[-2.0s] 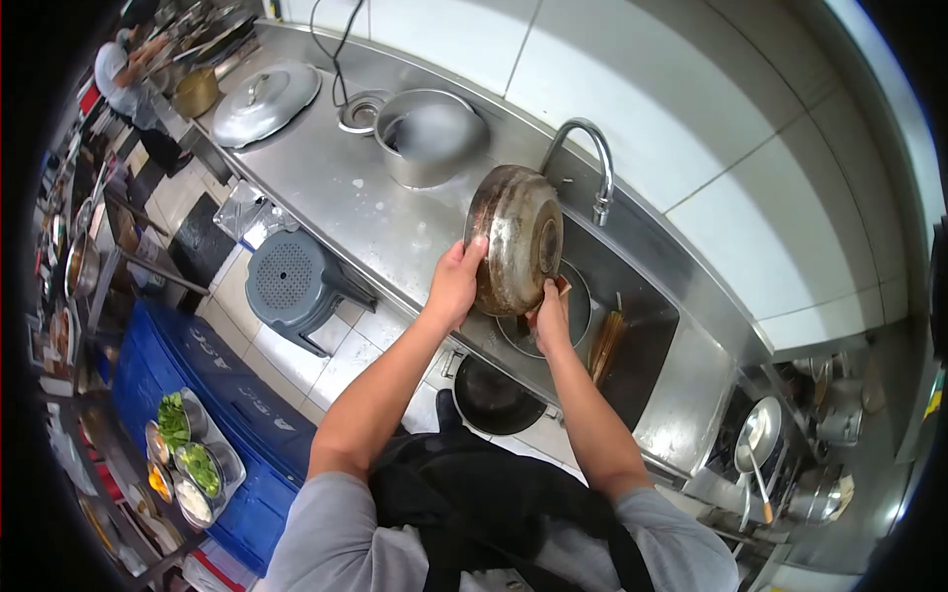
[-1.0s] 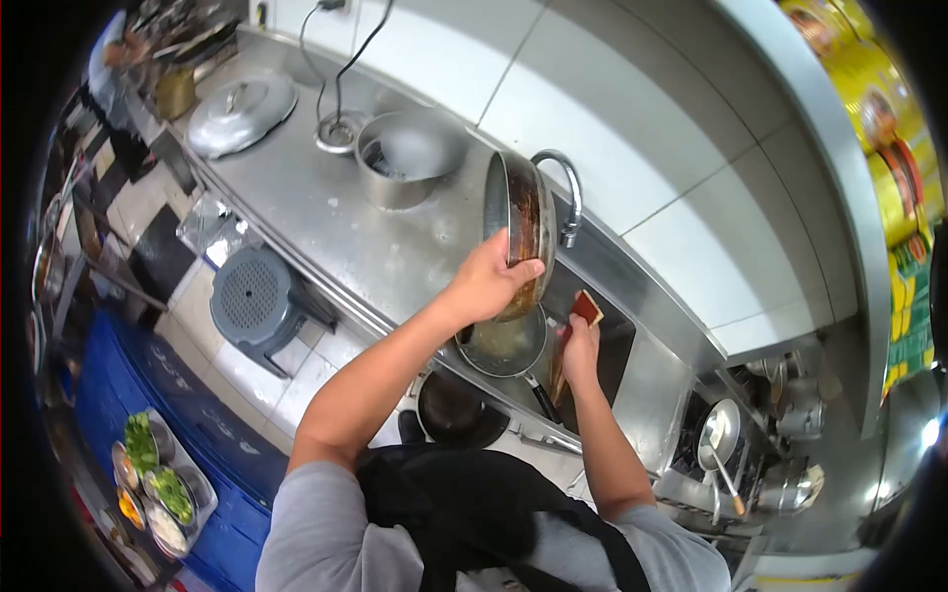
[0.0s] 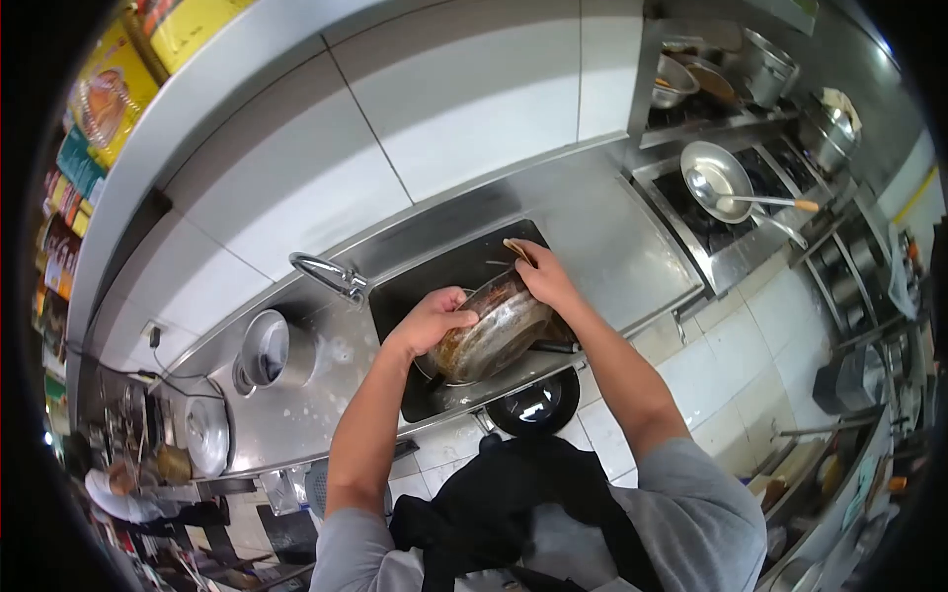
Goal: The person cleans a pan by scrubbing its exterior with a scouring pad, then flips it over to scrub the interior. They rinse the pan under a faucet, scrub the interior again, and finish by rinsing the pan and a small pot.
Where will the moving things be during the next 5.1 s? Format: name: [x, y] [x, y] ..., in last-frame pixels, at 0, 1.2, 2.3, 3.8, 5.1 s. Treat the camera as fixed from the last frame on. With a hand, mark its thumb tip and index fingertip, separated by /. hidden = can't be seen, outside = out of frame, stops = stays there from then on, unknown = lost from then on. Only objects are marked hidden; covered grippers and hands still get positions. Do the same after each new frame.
stained metal frying pan with black handle: [493, 329] [483, 304] [484, 319] [498, 321] [412, 363]
red abrasive scouring sheet: [520, 250] [456, 326] [485, 266] [535, 260] [414, 322]
left hand: [475, 317]/[467, 315] [449, 310]/[464, 325] [447, 310]/[459, 333] [442, 331]/[445, 353] [383, 355]/[389, 379]
right hand: [517, 262]/[510, 243] [467, 308]/[461, 289] [485, 267]/[488, 264] [533, 264]/[516, 265] [414, 321]/[402, 308]

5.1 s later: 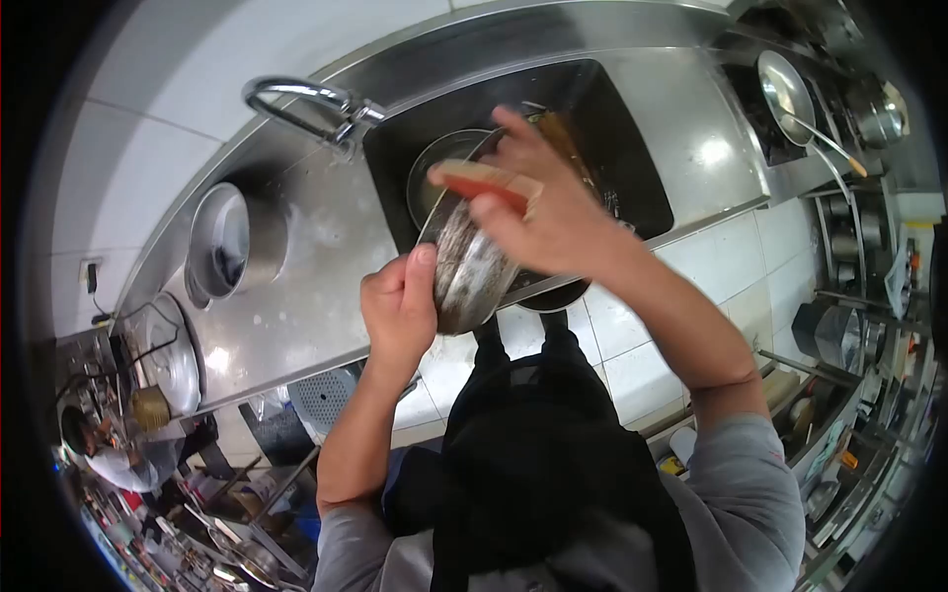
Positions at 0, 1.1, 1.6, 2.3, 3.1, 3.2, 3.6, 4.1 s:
stained metal frying pan with black handle: [471, 252] [472, 240] [469, 248] [474, 208] [469, 253] [480, 251] [482, 257] [477, 250]
red abrasive scouring sheet: [486, 184] [540, 134] [517, 166] [532, 91] [454, 202] [487, 200] [474, 220] [482, 211]
left hand: [421, 241]/[426, 279] [410, 252]/[416, 285] [422, 253]/[425, 286] [395, 226]/[418, 264] [424, 214]/[439, 253] [428, 215]/[444, 253] [438, 214]/[453, 252] [432, 206]/[447, 244]
right hand: [490, 183]/[461, 158] [498, 182]/[467, 150] [516, 171]/[484, 152] [512, 113]/[496, 104] [476, 214]/[442, 194] [489, 199]/[449, 177] [503, 218]/[474, 196] [501, 184]/[469, 162]

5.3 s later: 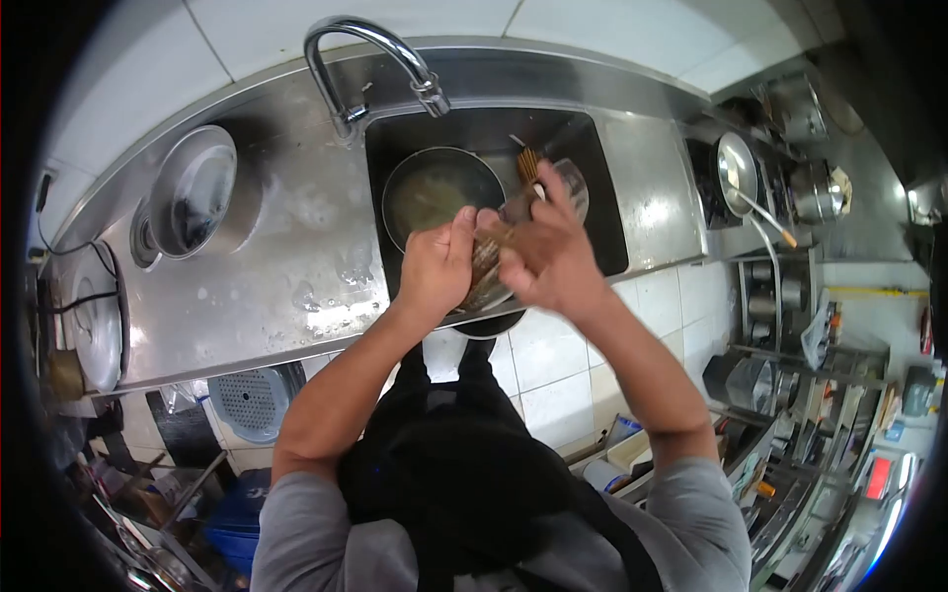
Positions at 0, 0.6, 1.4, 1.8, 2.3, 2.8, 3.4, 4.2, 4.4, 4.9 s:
stained metal frying pan with black handle: [511, 244] [502, 226] [508, 239] [432, 265] [447, 272] [498, 280] [525, 254] [494, 260] [493, 268] [464, 267]
red abrasive scouring sheet: [496, 240] [607, 176] [572, 184] [520, 184] [525, 126] [456, 220] [468, 291] [502, 193] [473, 232] [493, 134]
left hand: [471, 211]/[462, 251] [428, 205]/[429, 246] [506, 238]/[518, 211] [363, 247]/[376, 259] [397, 226]/[388, 269] [436, 194]/[429, 224] [443, 197]/[445, 202] [422, 189]/[413, 228] [408, 195]/[408, 225] [406, 227]/[406, 257]
right hand: [540, 218]/[524, 192] [621, 179]/[609, 163] [565, 192]/[566, 151] [512, 206]/[505, 152] [508, 159]/[512, 92] [498, 164]/[494, 184] [461, 211]/[486, 227] [529, 144]/[527, 174] [513, 176]/[520, 175] [480, 141]/[473, 131]

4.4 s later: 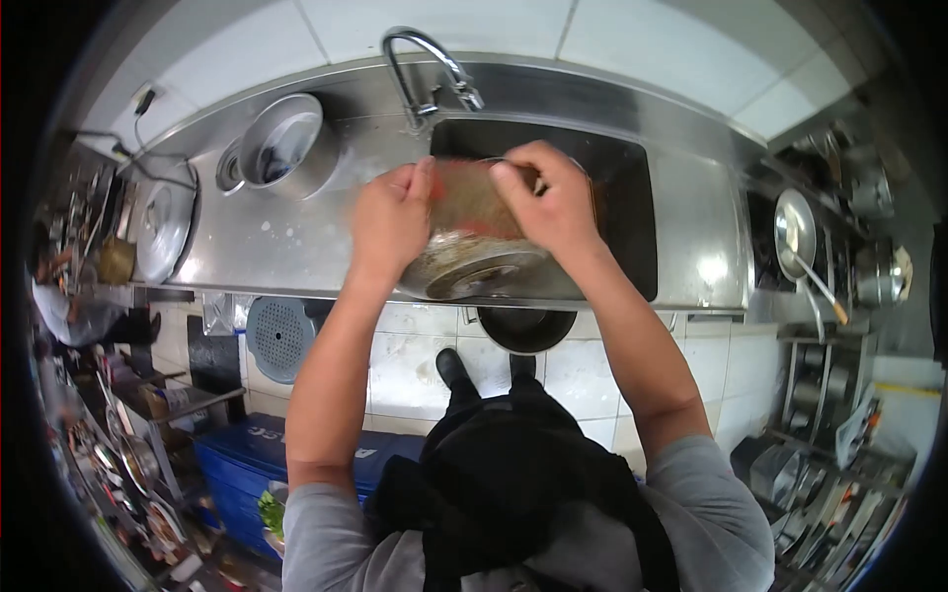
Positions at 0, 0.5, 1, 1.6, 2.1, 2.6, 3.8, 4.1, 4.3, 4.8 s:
stained metal frying pan with black handle: [489, 237] [473, 239] [456, 260] [452, 263] [462, 257] [529, 276] [524, 205] [538, 199] [526, 198] [540, 207]
red abrasive scouring sheet: [474, 200] [527, 138] hidden hidden hidden hidden hidden hidden hidden hidden
soapy green sponge: hidden hidden hidden [284, 150] [267, 137] [550, 262] [559, 167] [508, 236] [552, 234] [573, 167]
left hand: [425, 159]/[428, 188] [412, 177]/[415, 207] [405, 205]/[391, 231] [444, 241]/[426, 191] [439, 263]/[425, 225] [517, 232]/[518, 211] [500, 265]/[485, 268] [502, 268]/[494, 267] [497, 269]/[488, 270] [494, 273]/[483, 270]
right hand: [511, 158]/[523, 162] [513, 142]/[512, 134] [538, 226]/[537, 228] [274, 154]/[294, 128] [282, 128]/[275, 126] [562, 257]/[555, 246] [556, 192]/[556, 188] [514, 252]/[512, 239] [565, 240]/[557, 223] [571, 188]/[567, 178]

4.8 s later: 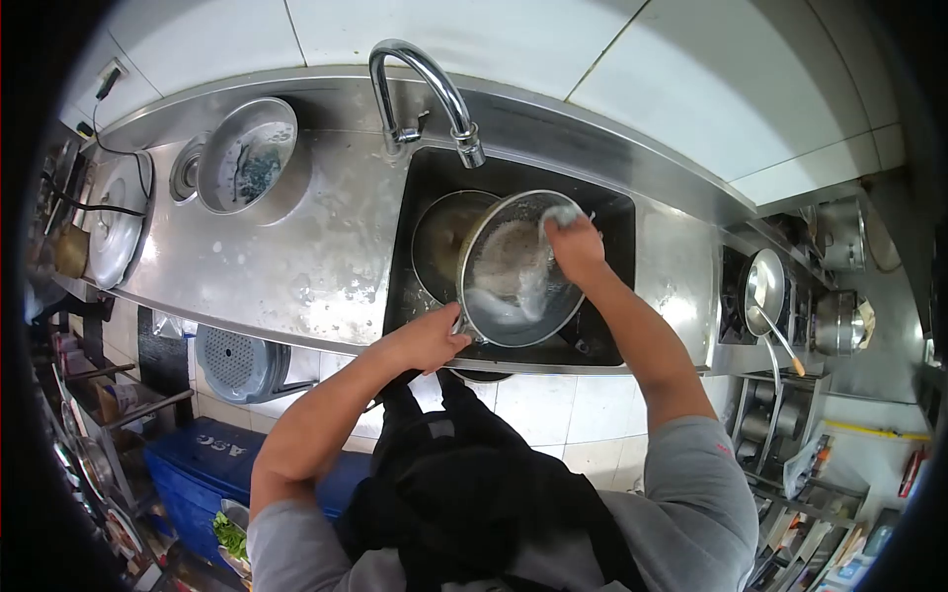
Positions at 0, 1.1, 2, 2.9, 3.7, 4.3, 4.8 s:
stained metal frying pan with black handle: [523, 269] [499, 254] [489, 273] [421, 242] [468, 259] stops
soapy green sponge: [560, 219] [604, 336] [556, 221] hidden [498, 213] [513, 217] [504, 244]
left hand: [468, 339]/[455, 331] [412, 319]/[413, 299] [455, 222]/[462, 246] [379, 240]/[376, 282] [451, 216]/[456, 241] [463, 225]/[458, 246] [468, 223]/[451, 238]
right hand: [554, 242]/[551, 230] [613, 321]/[608, 313] [547, 222]/[545, 215] [454, 264]/[458, 251] [489, 230]/[493, 207] [504, 226]/[509, 211] [505, 240]/[512, 229]

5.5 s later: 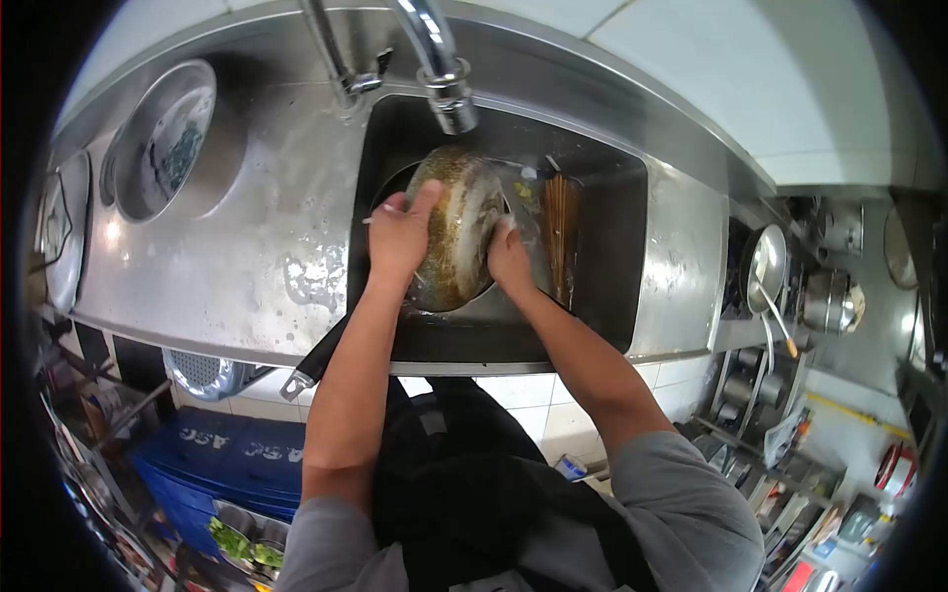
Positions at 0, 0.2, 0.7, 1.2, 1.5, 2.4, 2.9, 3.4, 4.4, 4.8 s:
stained metal frying pan with black handle: [456, 229] [460, 225] [450, 225] [456, 230] [478, 246] [458, 281] [425, 248] [415, 251] [294, 296] [287, 296]
soapy green sponge: [504, 225] [524, 179] [433, 208] [467, 154] [543, 206] [535, 208] [554, 238] [524, 256] [438, 210] [437, 199]
left hand: [429, 183]/[417, 202] [419, 178]/[428, 200] [384, 174]/[413, 193] [426, 188]/[435, 200] [459, 218]/[453, 248] [491, 363]/[501, 344] [308, 201]/[331, 196] [330, 171]/[350, 187] [341, 312]/[305, 242] [349, 371]/[307, 303]
right hand: [503, 217]/[508, 216] [511, 179]/[516, 181] [434, 224]/[421, 197] [462, 153]/[459, 147] [522, 169]/[501, 173] [529, 215]/[513, 207] [551, 202]/[526, 194] [517, 244]/[512, 233] [420, 183]/[431, 170] [414, 178]/[429, 164]

